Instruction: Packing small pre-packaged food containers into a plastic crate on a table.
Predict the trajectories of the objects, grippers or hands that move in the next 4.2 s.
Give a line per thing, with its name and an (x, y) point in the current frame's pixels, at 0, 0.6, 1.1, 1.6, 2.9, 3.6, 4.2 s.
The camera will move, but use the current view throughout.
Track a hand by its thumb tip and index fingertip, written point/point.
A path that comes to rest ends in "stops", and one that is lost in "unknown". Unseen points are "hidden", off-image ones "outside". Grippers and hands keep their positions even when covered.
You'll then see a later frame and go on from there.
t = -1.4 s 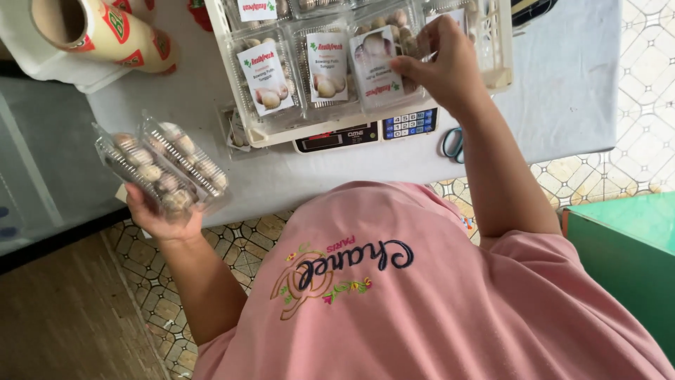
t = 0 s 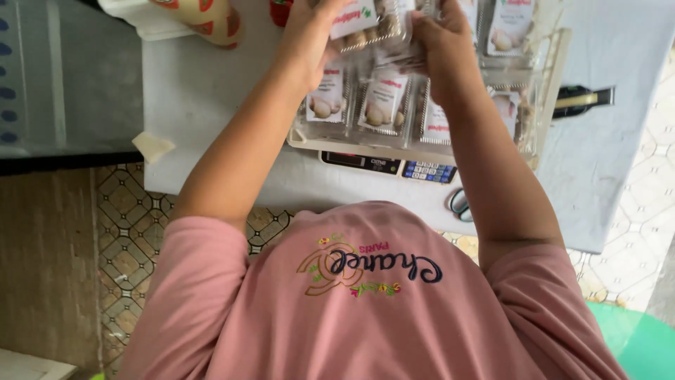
white plastic crate: (427, 69) (427, 69) (427, 69) (427, 69) (427, 69) (412, 67) (405, 73)
pair of clear garlic packs: (369, 23) (394, 16) (411, 11) stops
clear labeled garlic pack: (271, 120) (271, 120) (271, 120) (266, 125) (322, 3) stops
right hand: (410, 15)/(413, 1) outside/(446, 21) (429, 21)/outside (393, 83)/(400, 70) (467, 18)/(501, 27) (544, 115)/(542, 112) outside

